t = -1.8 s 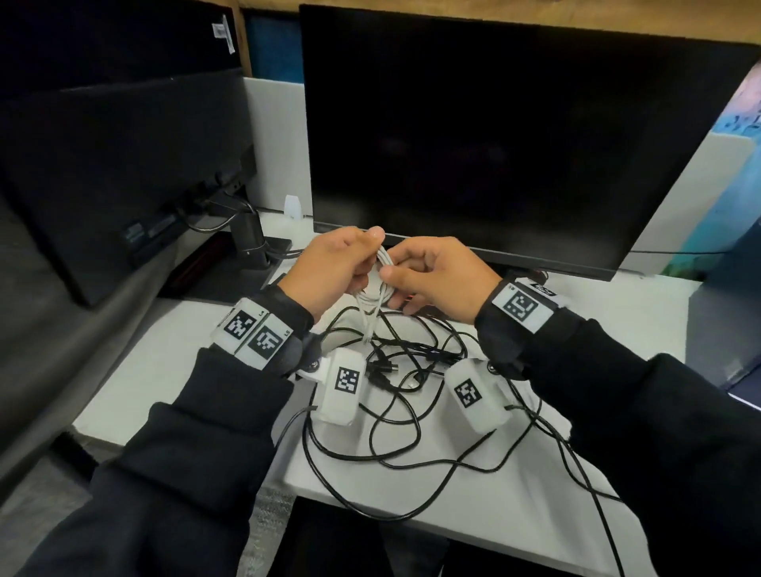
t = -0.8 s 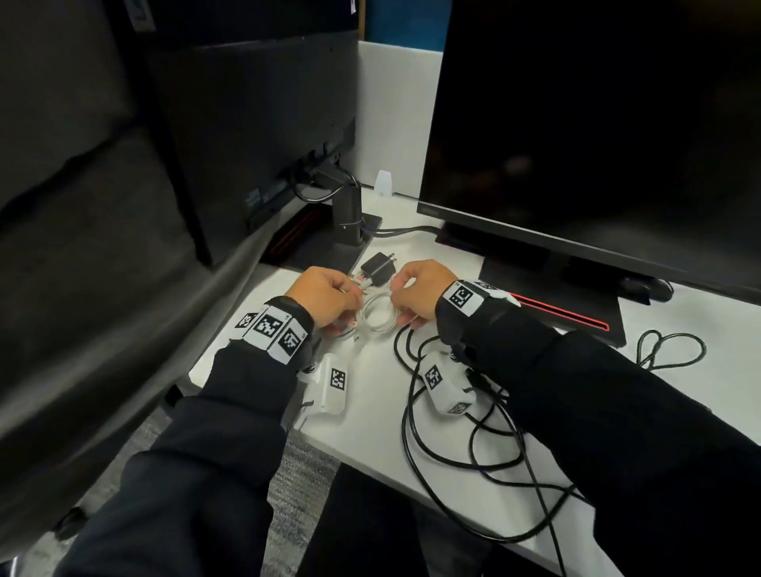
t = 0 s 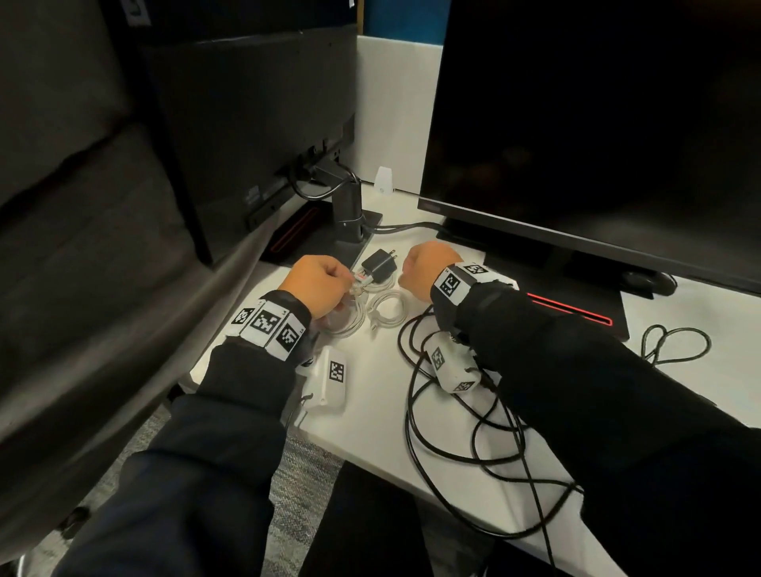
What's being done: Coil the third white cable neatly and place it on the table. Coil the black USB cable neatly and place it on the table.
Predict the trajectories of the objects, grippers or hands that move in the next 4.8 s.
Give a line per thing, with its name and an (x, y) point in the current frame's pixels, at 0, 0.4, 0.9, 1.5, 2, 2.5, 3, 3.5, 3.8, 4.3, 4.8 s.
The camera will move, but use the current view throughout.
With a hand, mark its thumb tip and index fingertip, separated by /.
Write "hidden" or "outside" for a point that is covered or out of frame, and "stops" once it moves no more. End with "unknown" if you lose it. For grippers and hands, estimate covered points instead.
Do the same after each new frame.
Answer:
black USB cable: (505, 464) (505, 464) (612, 408) (657, 325) (627, 303) (608, 234) (636, 176) (643, 165) (615, 186) (660, 155) (590, 224)
left hand: (343, 280)/(351, 286) (433, 250)/(437, 258) (610, 328)/(613, 336) (704, 369)/(663, 367) (615, 339)/(616, 351) (688, 245)/(691, 254) (603, 225)/(613, 244) (599, 253)/(603, 270) (620, 211)/(634, 222) (609, 245)/(611, 272) (659, 234)/(679, 255)
right hand: (399, 273)/(409, 266) (513, 237)/(509, 247) (659, 377)/(658, 375) (759, 298)/outside outside (696, 240)/(679, 244) outside outside outside outside (683, 210)/(673, 214)

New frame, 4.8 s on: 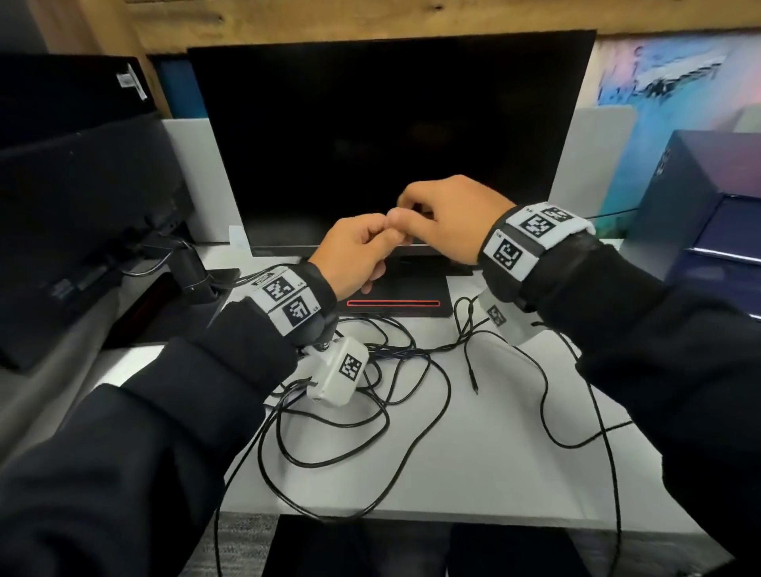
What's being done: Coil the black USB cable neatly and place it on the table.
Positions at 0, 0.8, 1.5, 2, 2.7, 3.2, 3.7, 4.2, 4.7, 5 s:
black USB cable: (397, 232) (428, 194) (429, 208) (427, 247) (401, 362) (409, 361) (398, 349) (399, 366) (427, 321) (411, 335)
left hand: (395, 233)/(410, 244) (397, 227)/(414, 245) (397, 246)/(409, 270) (415, 244)/(426, 276) (373, 292)/(375, 284) (394, 303)/(407, 295) (389, 300)/(399, 288) (410, 337)/(422, 338) (413, 325)/(419, 337) (397, 297)/(411, 289)
right hand: (390, 214)/(400, 216) (453, 149)/(459, 160) (462, 169)/(470, 180) (433, 235)/(445, 241) (416, 391)/(408, 388) (429, 409)/(435, 418) (411, 416)/(411, 417) (424, 388)/(417, 393) (459, 337)/(443, 325) (434, 371)/(415, 356)

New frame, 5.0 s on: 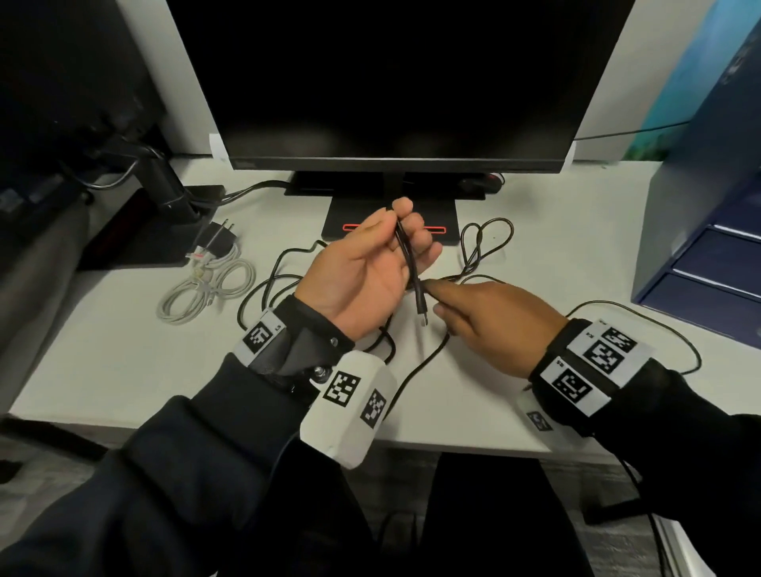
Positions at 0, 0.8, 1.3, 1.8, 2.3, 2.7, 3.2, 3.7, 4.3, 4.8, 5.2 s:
black USB cable: (410, 264) (387, 255) (385, 267) (387, 278) (424, 293) (410, 253) (381, 272) (416, 291) (382, 263) (410, 294) (407, 303)
left hand: (396, 219)/(413, 209) (372, 202)/(394, 194) (376, 226)/(390, 206) (384, 234)/(399, 218) (430, 265)/(434, 305) (388, 241)/(383, 261) (382, 247)/(397, 241) (417, 271)/(436, 310) (367, 230)/(386, 221) (418, 262)/(434, 297) (424, 278)/(441, 303)
right hand: (434, 305)/(414, 288) (425, 300)/(429, 325) (411, 333)/(425, 349) (405, 343)/(420, 356) (442, 278)/(448, 285) (456, 275)/(433, 260) (395, 350)/(396, 354) (473, 238)/(464, 234) (411, 344)/(410, 346) (444, 273)/(438, 270) (462, 241)/(447, 233)

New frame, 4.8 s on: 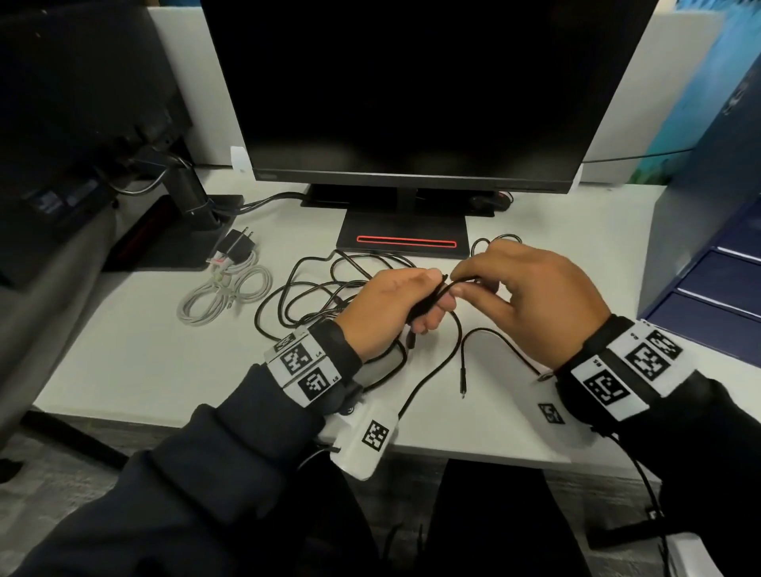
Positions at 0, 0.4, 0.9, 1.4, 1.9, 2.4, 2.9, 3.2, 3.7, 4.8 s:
black USB cable: (426, 302) (423, 311) (417, 267) (388, 267) (427, 303) (417, 276) (388, 268) (419, 292) (440, 299) (423, 307)
left hand: (434, 272)/(448, 306) (440, 287)/(455, 312) (415, 231)/(439, 230) (387, 243)/(397, 234) (434, 270)/(438, 317) (413, 238)/(435, 242) (389, 249)/(406, 245) (417, 289)/(426, 304) (448, 295)/(466, 299) (436, 273)/(445, 311)
right hand: (459, 283)/(453, 281) (478, 253)/(463, 246) (453, 290)/(433, 276) (411, 348)/(409, 349) (462, 277)/(456, 281) (445, 308)/(431, 301) (415, 343)/(421, 353) (451, 267)/(450, 286) (520, 217)/(509, 227) (452, 291)/(448, 308)

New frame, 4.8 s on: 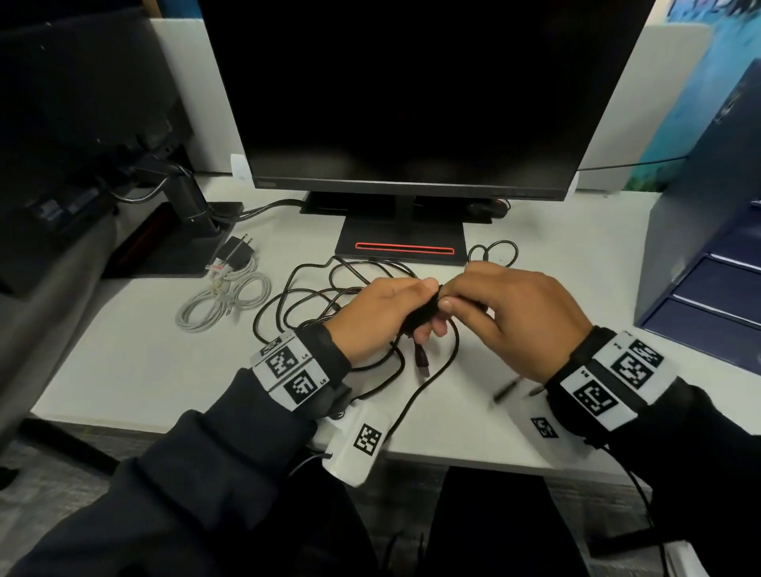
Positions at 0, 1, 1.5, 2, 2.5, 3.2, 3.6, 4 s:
black USB cable: (421, 314) (427, 316) (436, 322) (401, 254) (417, 292) (419, 318) (426, 325) (425, 315)
left hand: (434, 280)/(443, 318) (425, 285)/(411, 305) (434, 282)/(422, 315) (375, 239)/(388, 238) (418, 275)/(427, 293) (431, 284)/(435, 309) (428, 311)/(425, 311) (432, 297)/(435, 308)
right hand: (449, 298)/(445, 315) (433, 320)/(446, 332) (436, 326)/(463, 337) (424, 340)/(406, 329) (432, 333)/(433, 339) (442, 297)/(435, 299) (439, 298)/(421, 279) (440, 309)/(423, 273)

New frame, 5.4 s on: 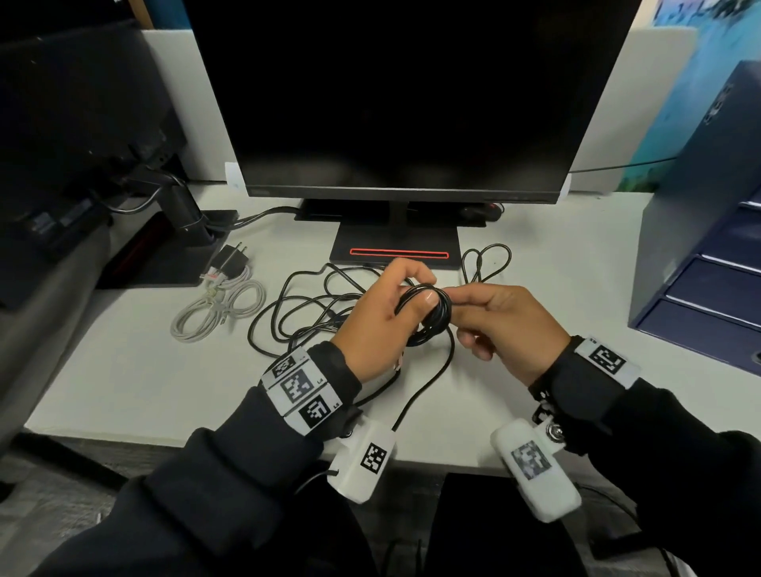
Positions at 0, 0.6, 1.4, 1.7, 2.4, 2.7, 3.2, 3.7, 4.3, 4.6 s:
black USB cable: (426, 313) (424, 309) (424, 309) (421, 310) (421, 299) (418, 297) (418, 312) (416, 308) (387, 283) (420, 298)
left hand: (430, 293)/(429, 283) (426, 293)/(428, 283) (425, 286)/(427, 279) (418, 283)/(424, 282) (419, 280)/(427, 279) (419, 280)/(425, 275) (419, 274)/(431, 305) (424, 276)/(437, 291) (382, 255)/(399, 259) (420, 270)/(432, 276)
right hand: (448, 311)/(432, 302) (436, 317)/(435, 294) (431, 324)/(454, 302) (427, 317)/(458, 304) (422, 317)/(441, 295) (431, 316)/(437, 289) (428, 323)/(417, 310) (436, 297)/(426, 286) (486, 253)/(473, 250) (424, 309)/(416, 296)

